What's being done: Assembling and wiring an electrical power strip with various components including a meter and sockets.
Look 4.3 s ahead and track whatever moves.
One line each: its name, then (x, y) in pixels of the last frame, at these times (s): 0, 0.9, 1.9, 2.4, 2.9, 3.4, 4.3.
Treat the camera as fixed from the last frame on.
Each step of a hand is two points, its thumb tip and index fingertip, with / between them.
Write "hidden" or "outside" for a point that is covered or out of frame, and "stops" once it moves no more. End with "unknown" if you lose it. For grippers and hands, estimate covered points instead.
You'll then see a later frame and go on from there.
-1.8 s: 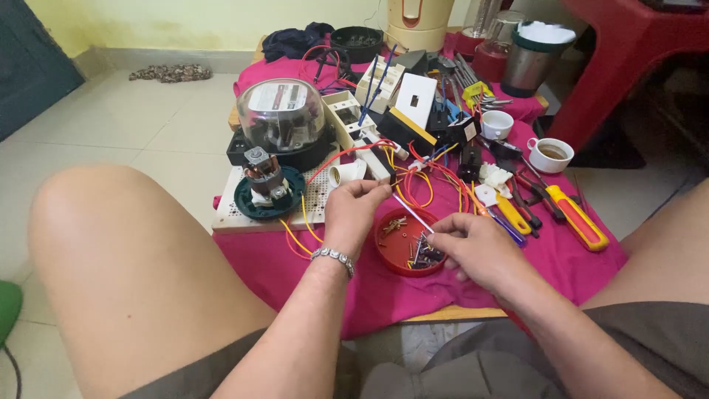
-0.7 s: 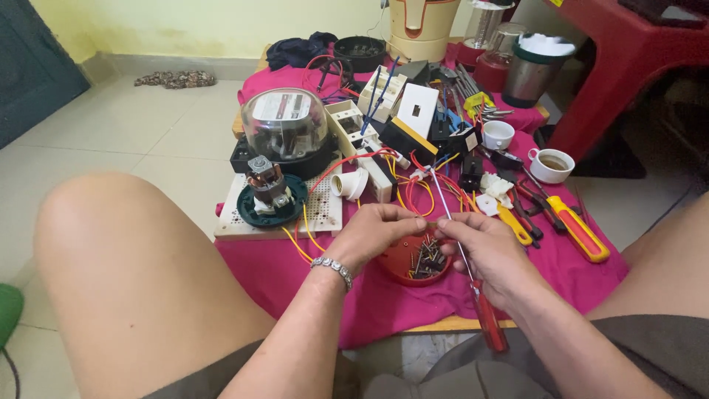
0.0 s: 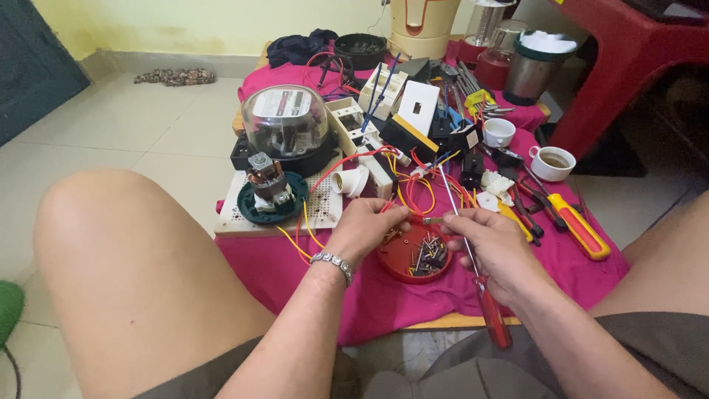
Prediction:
long screwdriver with red handle: (471, 255) (470, 255) (443, 256) (435, 249) (435, 251) (435, 250) (440, 254)
small brass terminal piece: (427, 221) (432, 216) (363, 170) (368, 173) (372, 176) (374, 176) (380, 177)
thin red wire: (299, 238) (305, 232) (317, 206) (314, 214) (312, 217) (310, 220) (304, 228)
left hand: (410, 216)/(408, 222) (417, 220)/(415, 217) (353, 173)/(351, 178) (358, 176)/(356, 177) (363, 178)/(360, 179) (367, 179)/(363, 182) (374, 181)/(371, 182)
right hand: (446, 218)/(448, 217) (444, 218)/(445, 217) (428, 248)/(421, 229) (427, 246)/(415, 222) (423, 248)/(415, 224) (425, 249)/(418, 224) (424, 246)/(424, 242)

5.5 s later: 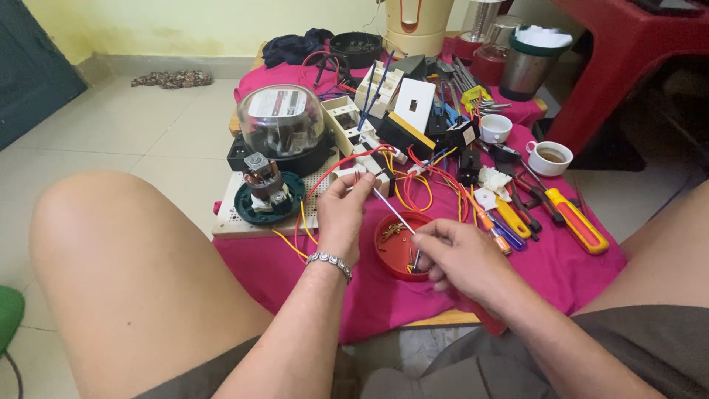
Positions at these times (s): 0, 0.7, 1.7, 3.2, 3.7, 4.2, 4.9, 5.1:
long screwdriver with red handle: (435, 255) (436, 257) (437, 261) (439, 261) (439, 261) (440, 265) stops
small brass terminal piece: (376, 177) (378, 179) (381, 179) (385, 177) (387, 177) (390, 177) stops
left hand: (372, 177)/(370, 176) (376, 178)/(373, 177) (377, 179)/(375, 176) (379, 177)/(376, 174) (379, 178)/(377, 175) (382, 178)/(379, 177) stops

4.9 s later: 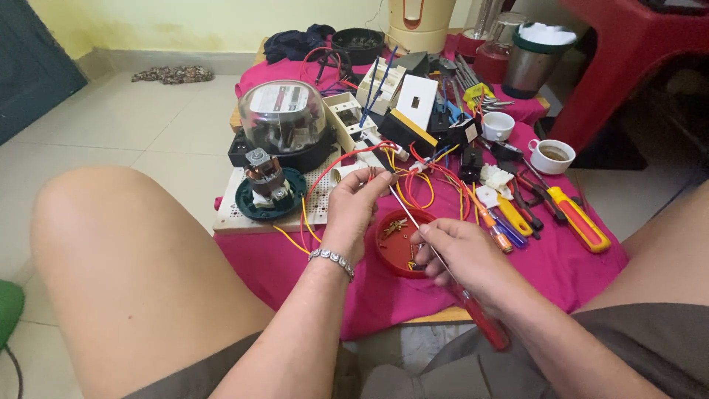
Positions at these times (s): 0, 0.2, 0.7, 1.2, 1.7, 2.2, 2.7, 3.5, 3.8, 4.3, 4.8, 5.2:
long screwdriver with red handle: (445, 265) (444, 265) (448, 266) (444, 269) (444, 267) (446, 269) (449, 271) (449, 271) (460, 263) (475, 258) (479, 247) (470, 234)
small brass terminal piece: (394, 175) (395, 176) (398, 176) (399, 175) (398, 173) (400, 173) (403, 173) (401, 165) (387, 171) (429, 214) (422, 234) (400, 242)
thin red wire: (304, 227) (304, 228) (304, 229) (307, 225) (307, 217) (310, 217) (313, 216) (322, 213) (316, 218) (304, 236) (293, 251) (290, 248)
left hand: (388, 175)/(384, 173) (389, 176)/(384, 173) (392, 177)/(387, 174) (391, 174)/(389, 172) (391, 174)/(389, 173) (393, 177)/(391, 173) (396, 175)/(395, 172) (395, 162)/(395, 160) (380, 170)/(377, 172) (419, 207)/(414, 212) (366, 194)/(370, 189) (364, 200)/(358, 191)
right hand: (424, 228)/(416, 242) (418, 235)/(419, 238) (421, 233)/(418, 236) (419, 228)/(408, 237) (416, 227)/(407, 228) (421, 226)/(408, 230) (423, 225)/(406, 228) (421, 216)/(409, 227) (430, 214)/(414, 224) (438, 216)/(438, 219) (435, 234)/(436, 235) (426, 215)/(427, 223)

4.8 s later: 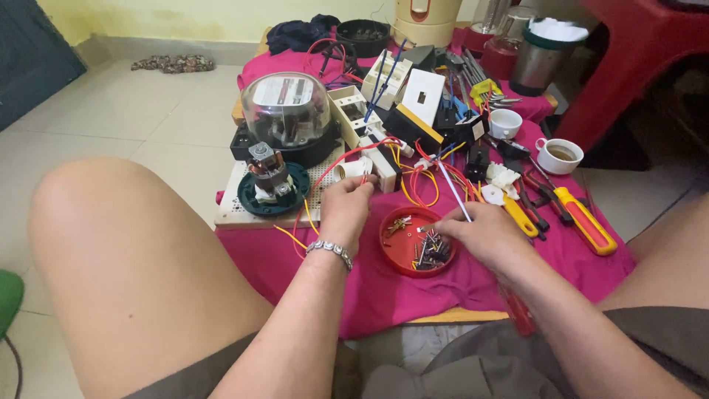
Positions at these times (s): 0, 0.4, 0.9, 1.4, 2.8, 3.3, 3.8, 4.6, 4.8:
long screwdriver with red handle: (483, 244) (474, 231) (493, 231) (495, 218) (563, 223) (537, 217) (523, 204) (482, 240) (479, 249)
white bulb holder: (354, 170) (354, 170) (354, 170) (354, 170) (354, 170) (354, 170) (404, 157) (361, 163) (357, 159)
small brass terminal piece: (425, 229) (406, 215) stops
thin red wire: (296, 244) (293, 240) (300, 232) (333, 239) (333, 239) (333, 239) (333, 239) (333, 239) (387, 212)
left hand: (370, 188)/(374, 183) (368, 194)/(362, 185) (375, 195)/(372, 184) (391, 188)/(395, 175) (451, 168)/(450, 169) (452, 178)/(449, 177) (419, 167)/(410, 146) (385, 176)/(361, 149) (370, 165)/(354, 150)
right hand: (439, 229)/(440, 230) (431, 210)/(431, 218) (455, 222)/(458, 220) (471, 217)/(464, 218) (510, 209)/(514, 208) (508, 200)/(511, 206) (502, 190)/(498, 174) (478, 231)/(468, 222) (468, 245)/(458, 230)

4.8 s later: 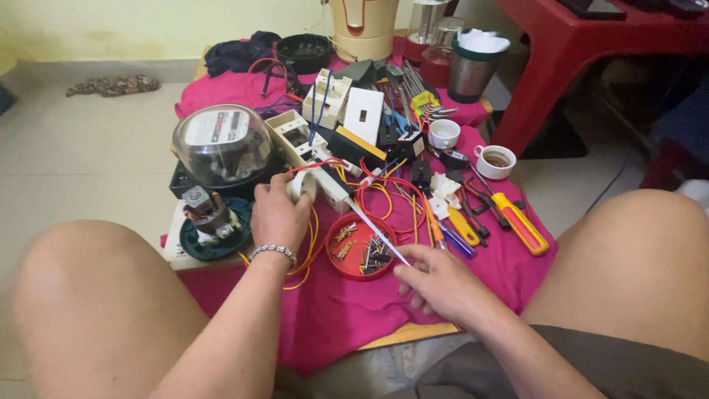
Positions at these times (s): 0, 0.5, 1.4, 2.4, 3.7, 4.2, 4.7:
long screwdriver with red handle: (417, 273) (407, 257) (404, 269) (402, 277) (397, 282) (401, 278) (404, 278)
white bulb holder: (301, 186) (305, 195) (302, 191) (319, 211) (324, 212) (326, 212) (330, 212)
thin red wire: (315, 255) (304, 270) (309, 273) (311, 272) stops
left hand: (308, 197)/(292, 182) (298, 201)/(281, 190) (301, 206)/(278, 168) (315, 224)/(300, 200) (316, 225)/(308, 196) (320, 225)/(309, 198) (323, 225)/(311, 197)
right hand: (405, 271)/(397, 254) (401, 262)/(392, 231) (400, 277)/(386, 251) (400, 279)/(387, 267) (397, 280)/(380, 270) (405, 277)/(390, 288) (407, 283)/(399, 291)

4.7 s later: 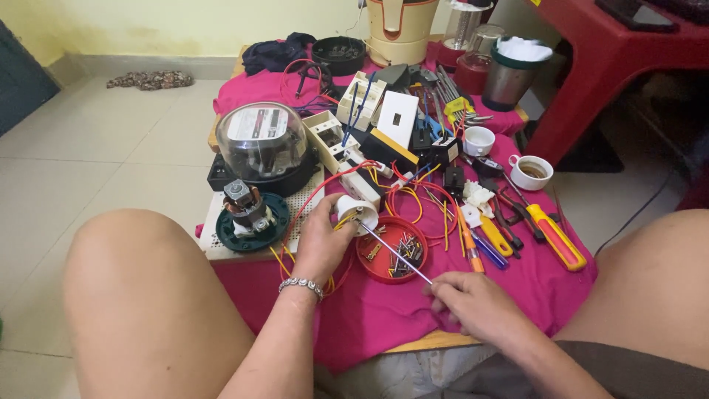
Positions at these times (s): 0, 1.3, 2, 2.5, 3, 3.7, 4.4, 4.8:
left hand: (353, 227)/(341, 198) (361, 227)/(349, 198) (362, 225)/(350, 197) (347, 215)/(332, 197) (349, 216)/(336, 197) (350, 219)/(339, 196) (358, 220)/(353, 192) (359, 221)/(355, 192)
right hand: (436, 291)/(426, 298) (441, 284)/(431, 290) (432, 288)/(431, 287) (428, 279)/(416, 275) (428, 278)/(416, 273) (426, 279)/(416, 276) (427, 281)/(407, 293) (428, 282)/(409, 292)

